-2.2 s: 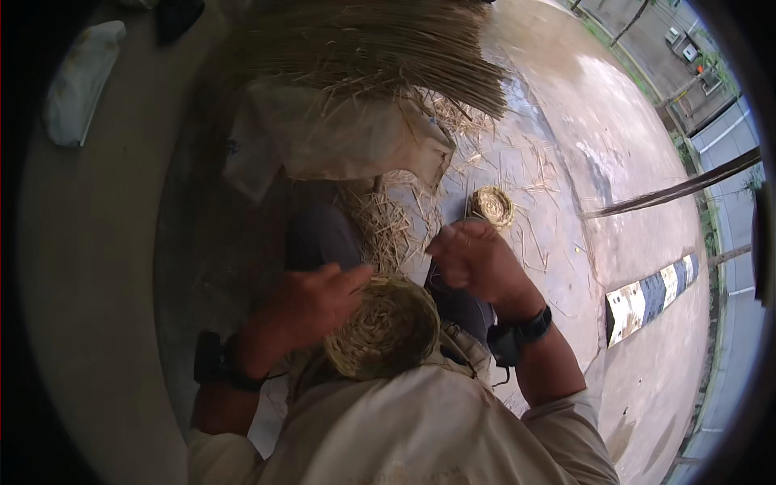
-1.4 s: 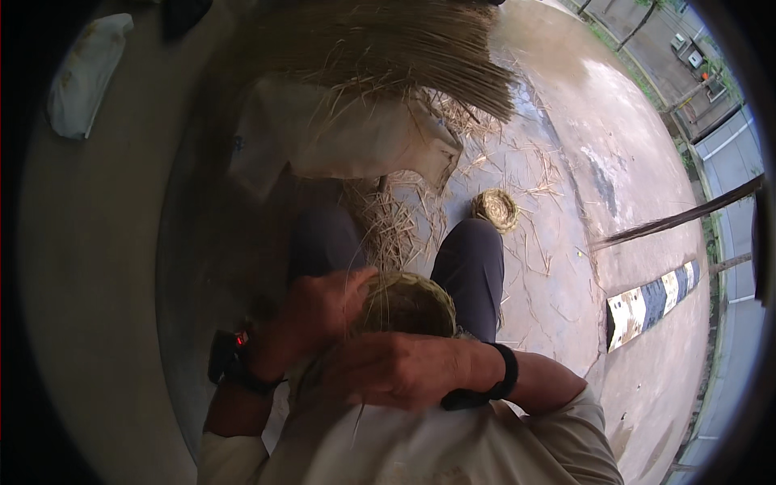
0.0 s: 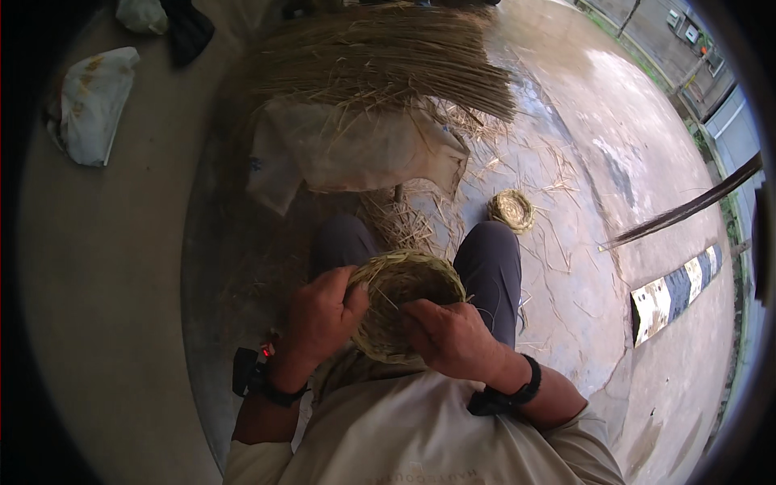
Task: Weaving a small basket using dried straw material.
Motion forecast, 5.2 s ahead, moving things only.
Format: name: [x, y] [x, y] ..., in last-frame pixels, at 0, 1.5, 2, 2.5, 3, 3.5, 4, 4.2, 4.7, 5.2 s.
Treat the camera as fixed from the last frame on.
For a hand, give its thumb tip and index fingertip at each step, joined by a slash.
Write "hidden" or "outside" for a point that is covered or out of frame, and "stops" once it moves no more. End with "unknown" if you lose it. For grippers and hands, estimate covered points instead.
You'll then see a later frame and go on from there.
woven straw basket: [404, 303] [418, 319] [310, 290] [390, 329] [399, 328] [400, 330] [409, 328] [411, 331] [409, 318] [370, 289]
metal needle with thread: [388, 299] hidden hidden [375, 235] [444, 202] [506, 173] [516, 184] hidden hidden hidden
left hand: [364, 286]/[356, 271] [393, 310]/[394, 285] [282, 274]/[277, 256] [357, 297]/[354, 278] [374, 296]/[389, 265] [371, 298]/[385, 273] [380, 298]/[384, 275] [385, 303]/[392, 277] [374, 300]/[372, 279] [326, 273]/[323, 263]
right hand: [413, 327]/[407, 314] [390, 216]/[394, 214] [648, 196]/[637, 171] [415, 264]/[400, 247] [491, 300]/[477, 299] [477, 206]/[470, 233] [515, 207]/[500, 221] [408, 250]/[394, 243] [390, 395]/[376, 386] [562, 288]/[554, 274]

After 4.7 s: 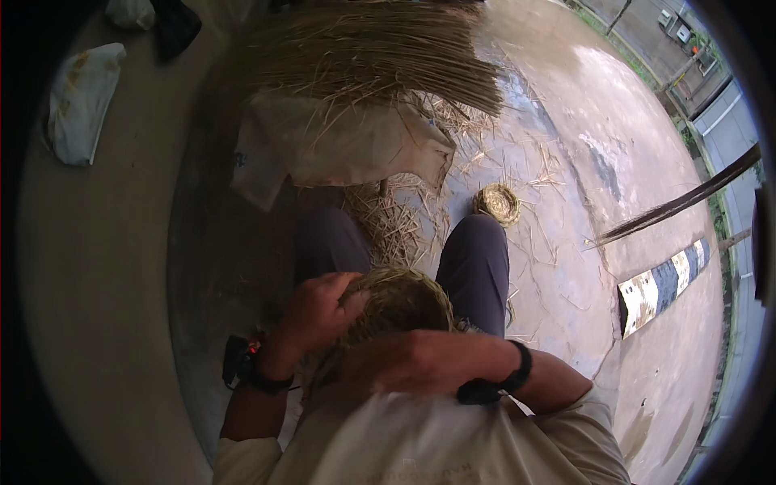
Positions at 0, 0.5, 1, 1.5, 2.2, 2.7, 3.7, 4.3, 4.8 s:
woven straw basket: [396, 313] [356, 284] [380, 300] [398, 290] [415, 278] [427, 283] [396, 290] [398, 303] [276, 278]
metal needle with thread: hidden hidden [364, 297] [350, 275] hidden hidden [407, 247] [401, 246] [660, 185]
left hand: [361, 295]/[359, 273] [312, 269]/[309, 258] [338, 285]/[333, 266] [358, 298]/[351, 268] [374, 301]/[389, 276] [393, 307]/[421, 288] [367, 291]/[384, 262] [366, 296]/[379, 270] [254, 269]/[254, 239]
right hand: [382, 391]/[367, 382] [550, 280]/[541, 266] [389, 327]/[391, 319] [388, 323]/[379, 310] [393, 305]/[373, 281] [400, 312]/[382, 280] [436, 298]/[433, 281] [442, 229]/[423, 215] [636, 212]/[638, 189]

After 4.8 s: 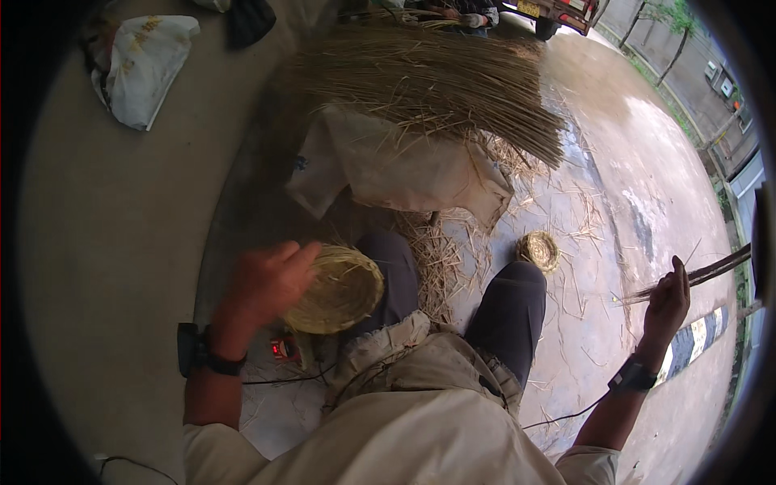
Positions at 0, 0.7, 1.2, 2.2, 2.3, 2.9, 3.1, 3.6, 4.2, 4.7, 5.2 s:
woven straw basket: [332, 289] [428, 349] [427, 350] [430, 343] [426, 346] [429, 322] [433, 324] [437, 327] [438, 347] [423, 338] [365, 321]
metal needle with thread: [691, 253] hidden hidden hidden hidden [421, 314] [425, 314] [411, 289] hidden hidden hidden
left hand: [311, 276]/[319, 248] [417, 316]/[440, 293] [408, 320]/[420, 297] [409, 316]/[407, 301] [407, 314]/[403, 301] [394, 297]/[391, 282] [398, 301]/[396, 285] [401, 309]/[401, 288] [418, 330]/[426, 307] [392, 318]/[401, 291] [340, 297]/[341, 277]
right hand: [666, 276]/[671, 255] [499, 315]/[489, 323] [514, 266]/[502, 285] [446, 392]/[432, 380] [465, 382]/[453, 368] [441, 347]/[437, 333] [441, 346]/[441, 334] [430, 331]/[430, 326] [436, 293]/[441, 291] [550, 238]/[522, 226] [628, 277]/[620, 264]

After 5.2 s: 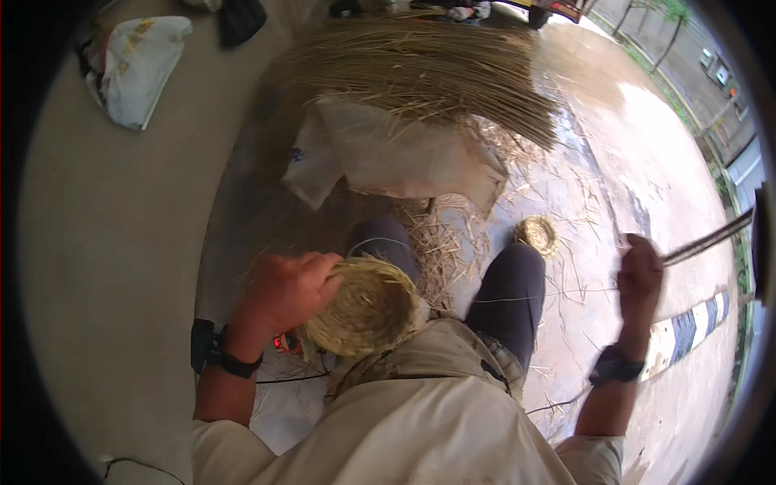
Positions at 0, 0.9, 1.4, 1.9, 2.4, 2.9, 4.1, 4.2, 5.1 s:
woven straw basket: [361, 306] [428, 340] [431, 340] [435, 326] [407, 297] [428, 311] [438, 328] [437, 323] [409, 323]
metal needle with thread: hidden [544, 200] [483, 303] [387, 417] [403, 358] [416, 305] hidden hidden hidden
left hand: [336, 282]/[336, 263] [413, 301]/[420, 288] [403, 310]/[413, 286] [405, 305]/[408, 286] [366, 273]/[361, 267] [388, 290]/[386, 274] [415, 309]/[420, 290] [414, 310]/[419, 289] [382, 293]/[382, 273]
right hand: [626, 254]/[617, 241] [524, 217]/[511, 231] [490, 214]/[469, 225] [404, 400]/[389, 389] [587, 306]/[578, 293] [433, 337]/[435, 324] [419, 255]/[424, 248] [425, 243]/[427, 237] [532, 269]/[518, 249]

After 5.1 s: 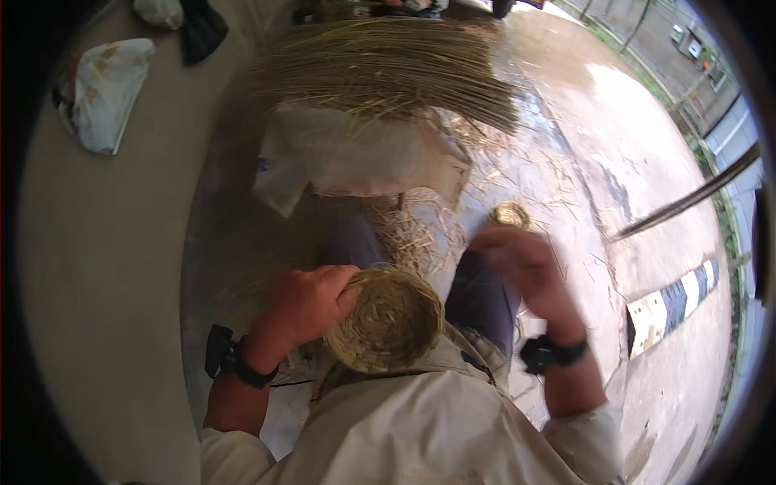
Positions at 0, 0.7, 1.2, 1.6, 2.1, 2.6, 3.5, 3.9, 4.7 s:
woven straw basket: [383, 319] [411, 330] [413, 320] [405, 329] [413, 323] [417, 325] [412, 323] [425, 333] [349, 311]
metal needle with thread: hidden [515, 197] [347, 407] [381, 360] [418, 304] [420, 306] hidden hidden [665, 208]
left hand: [353, 291]/[352, 271] [392, 298]/[409, 273] [388, 295]/[396, 273] [390, 292]/[382, 285] [387, 293]/[381, 279] [394, 296]/[386, 284] [395, 299]/[393, 283] [415, 305]/[410, 290] [327, 282]/[322, 269]
right hand: [502, 256]/[486, 237] [475, 242]/[451, 262] [373, 390]/[364, 381] [488, 343]/[476, 327] [447, 341]/[440, 324] [444, 336]/[443, 326] [430, 319]/[435, 316] [415, 253]/[418, 249] [644, 241]/[640, 227]

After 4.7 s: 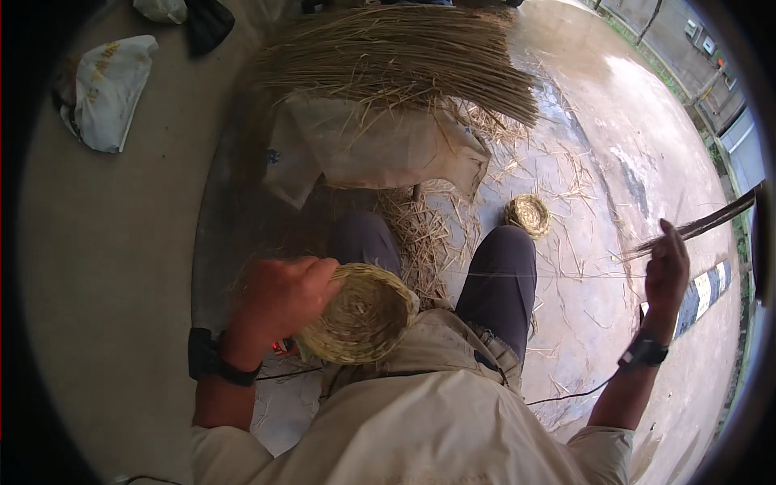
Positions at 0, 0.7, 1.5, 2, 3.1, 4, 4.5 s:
woven straw basket: [355, 313] [396, 320] [418, 306] [425, 301] [423, 309] [364, 334] [363, 329]
metal needle with thread: [680, 206] hidden hidden hidden [399, 338] stops
black-handled scissors: hidden [543, 351] [483, 373] [477, 375] [523, 357] [441, 324] [429, 322]
left hand: [333, 283]/[328, 270] [378, 277]/[378, 274] [409, 255]/[403, 255] [419, 250]/[410, 251] [398, 279]/[393, 265] [348, 311]/[343, 299] [349, 307]/[342, 296]
right hand: [659, 240]/[655, 225] [433, 321]/[437, 315] [485, 385]/[481, 387] [480, 386]/[477, 388] [529, 356]/[522, 357] [449, 348]/[442, 308] [429, 343]/[424, 307]

